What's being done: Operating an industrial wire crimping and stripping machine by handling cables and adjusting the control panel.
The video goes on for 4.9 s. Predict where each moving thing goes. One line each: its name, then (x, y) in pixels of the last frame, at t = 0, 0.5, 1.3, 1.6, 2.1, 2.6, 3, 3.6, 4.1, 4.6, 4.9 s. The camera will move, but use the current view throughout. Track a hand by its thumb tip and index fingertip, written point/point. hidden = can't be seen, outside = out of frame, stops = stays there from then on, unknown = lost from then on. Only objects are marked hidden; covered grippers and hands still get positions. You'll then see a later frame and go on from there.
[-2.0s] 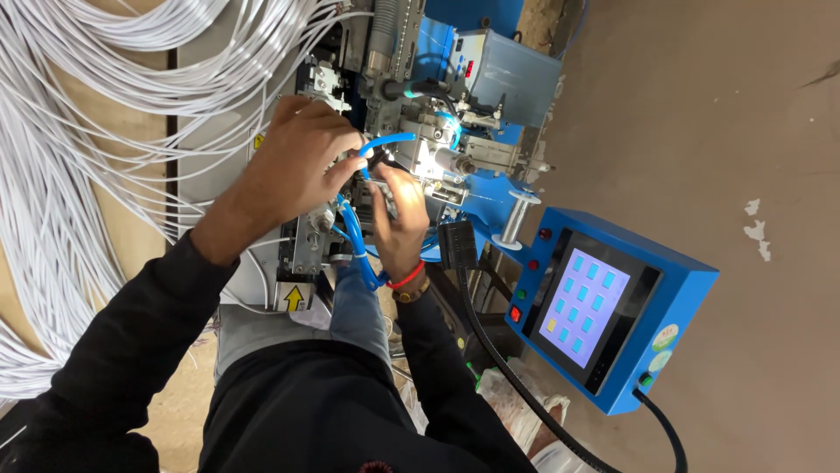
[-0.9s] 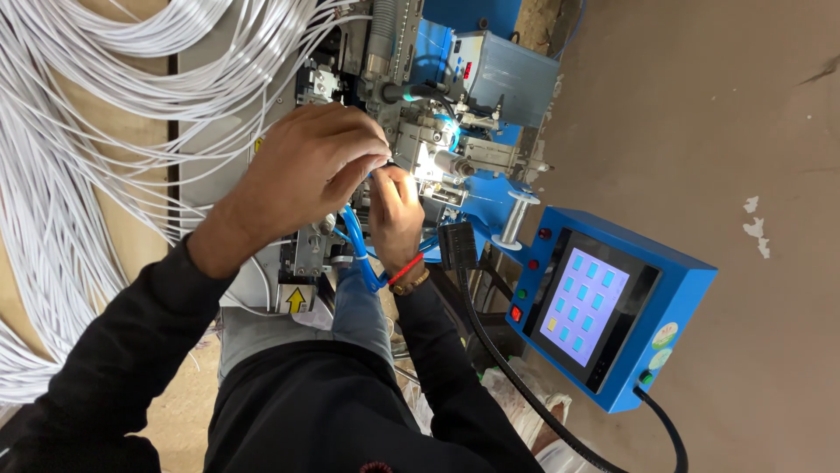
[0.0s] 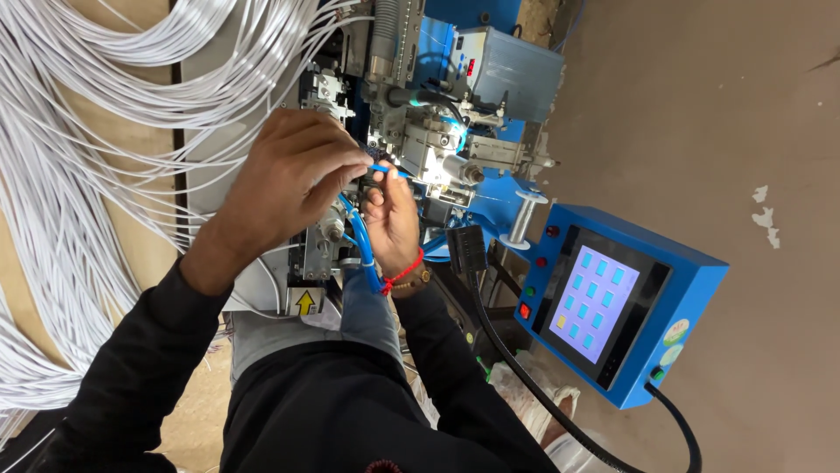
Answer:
left hand: (357, 174)/(362, 162) (356, 174)/(362, 161) (350, 176)/(348, 170) (354, 169)/(352, 161) (357, 158)/(357, 152) (370, 128)/(371, 123) outside (359, 143)/(352, 151) outside (366, 156)/(356, 158) (370, 84)/(356, 97)
right hand: (399, 172)/(385, 166) (394, 178)/(387, 169) (401, 180)/(393, 180) (390, 180)/(380, 168) (400, 180)/(384, 171) (340, 173)/(343, 156) (342, 174)/(342, 163) (354, 172)/(354, 161) (345, 183)/(343, 178) (354, 179)/(353, 171) (356, 187)/(354, 179)

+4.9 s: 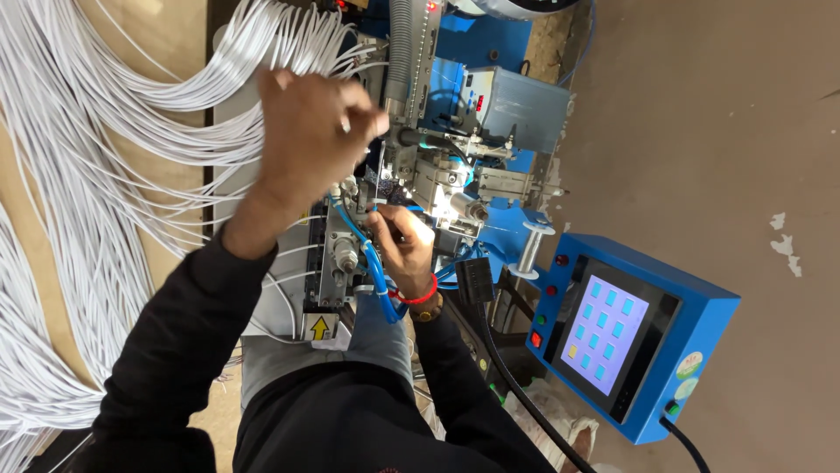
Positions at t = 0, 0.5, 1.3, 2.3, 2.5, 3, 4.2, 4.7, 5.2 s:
left hand: (385, 124)/(373, 136) (354, 121)/(349, 120) (329, 150)/(328, 142) (321, 179)/(321, 177) (322, 185)/(325, 181) (320, 184)/(324, 183) (325, 180)/(325, 174) (317, 196)/(327, 180) (323, 186)/(332, 165)
right hand: (374, 216)/(371, 209) (381, 214)/(380, 221) (383, 217)/(387, 224) (379, 219)/(382, 224) (380, 218)/(383, 225) (380, 220)/(384, 226) (379, 194)/(379, 204) (379, 193)/(376, 181) (380, 192)/(374, 178)

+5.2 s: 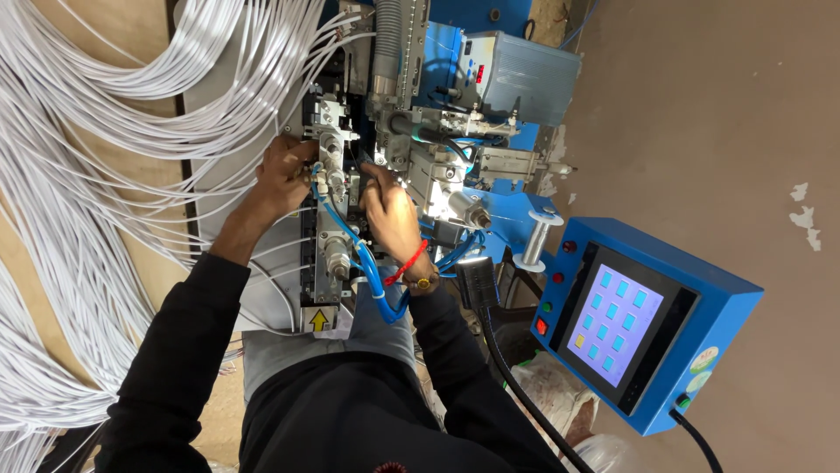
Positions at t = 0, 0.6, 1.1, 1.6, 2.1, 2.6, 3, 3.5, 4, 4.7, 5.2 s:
left hand: (311, 175)/(319, 152) (330, 175)/(335, 163) (336, 174)/(343, 165) (328, 176)/(340, 160) (329, 173)/(336, 161) (333, 95)/(334, 83) (355, 111)/(358, 103) (350, 120)/(354, 105) (354, 126)/(358, 104) (353, 127)/(352, 111) (352, 105)/(343, 107)
right hand: (372, 183)/(365, 166) (369, 170)/(360, 175) (368, 168)/(365, 174) (365, 168)/(355, 168) (360, 159)/(352, 154) (352, 159)/(339, 155) (367, 168)/(360, 165) (363, 155)/(357, 157) (360, 159)/(353, 158) (361, 163)/(352, 163) (369, 159)/(365, 157)

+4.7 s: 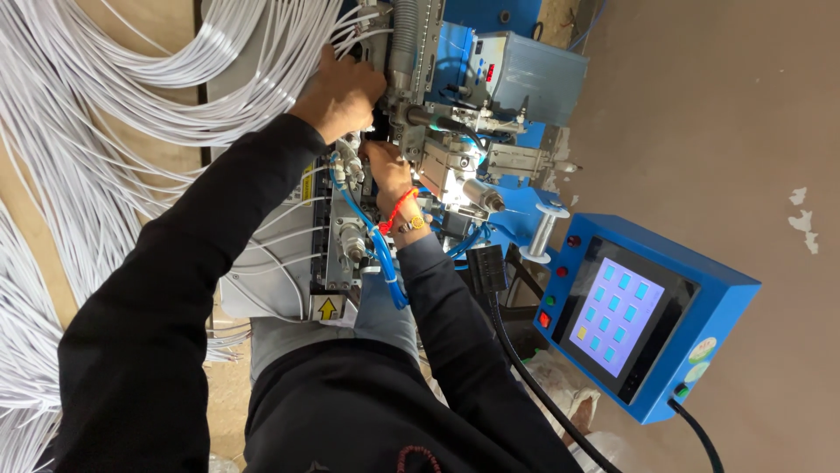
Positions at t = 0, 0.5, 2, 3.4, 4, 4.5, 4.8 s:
left hand: (363, 110)/(363, 94) (363, 88)/(353, 90) (361, 122)/(360, 100) (361, 118)/(364, 97) (357, 114)/(358, 100) (354, 114)/(354, 104) (359, 102)/(365, 90)
right hand: (369, 148)/(359, 149) (375, 146)/(371, 144) (376, 169)/(367, 160) (364, 159)/(372, 157) (367, 164)/(366, 153) (369, 156)/(364, 155) (371, 156)/(369, 153)

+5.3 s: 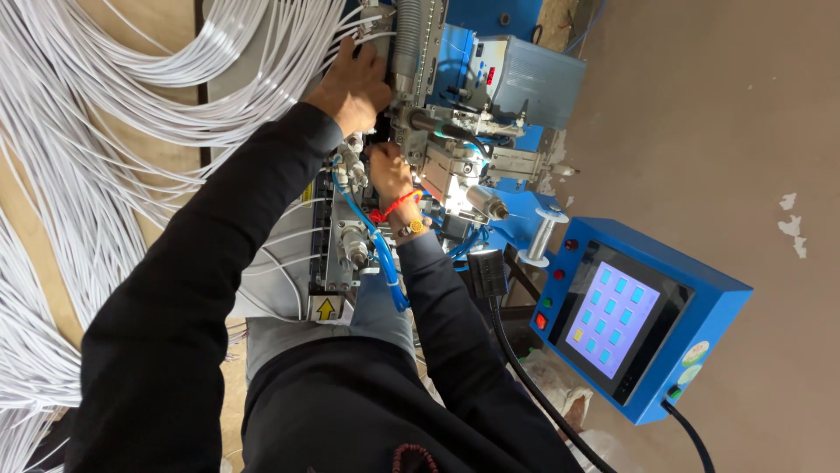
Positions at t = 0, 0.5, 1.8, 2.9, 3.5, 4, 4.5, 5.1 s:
left hand: (361, 111)/(361, 103) (364, 113)/(364, 98) (376, 104)/(361, 75) stops
right hand: (373, 153)/(371, 148) (368, 144)/(371, 146) (382, 201)/(381, 190) (384, 198)/(382, 179) (385, 196)/(383, 178) (384, 196)/(383, 179) (385, 194)/(384, 187) (383, 190)/(382, 156)

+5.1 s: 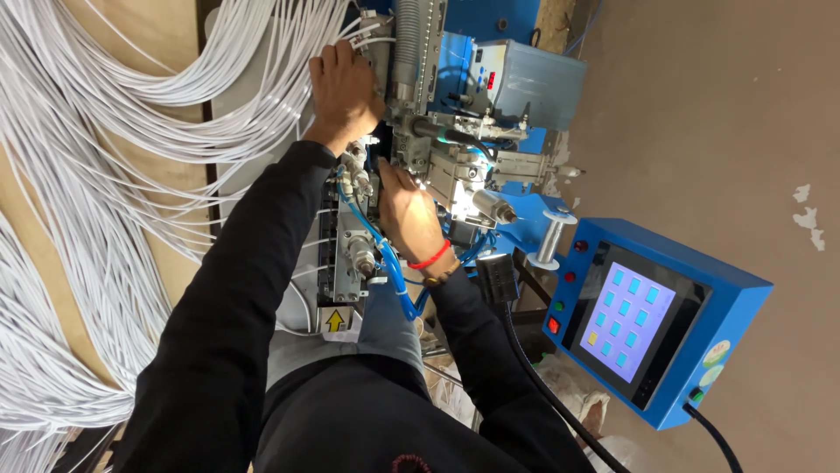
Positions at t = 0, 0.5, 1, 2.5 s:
right hand: (386, 191)/(384, 158) (374, 174)/(372, 164) (369, 163)/(372, 156) (366, 151)/(374, 144)

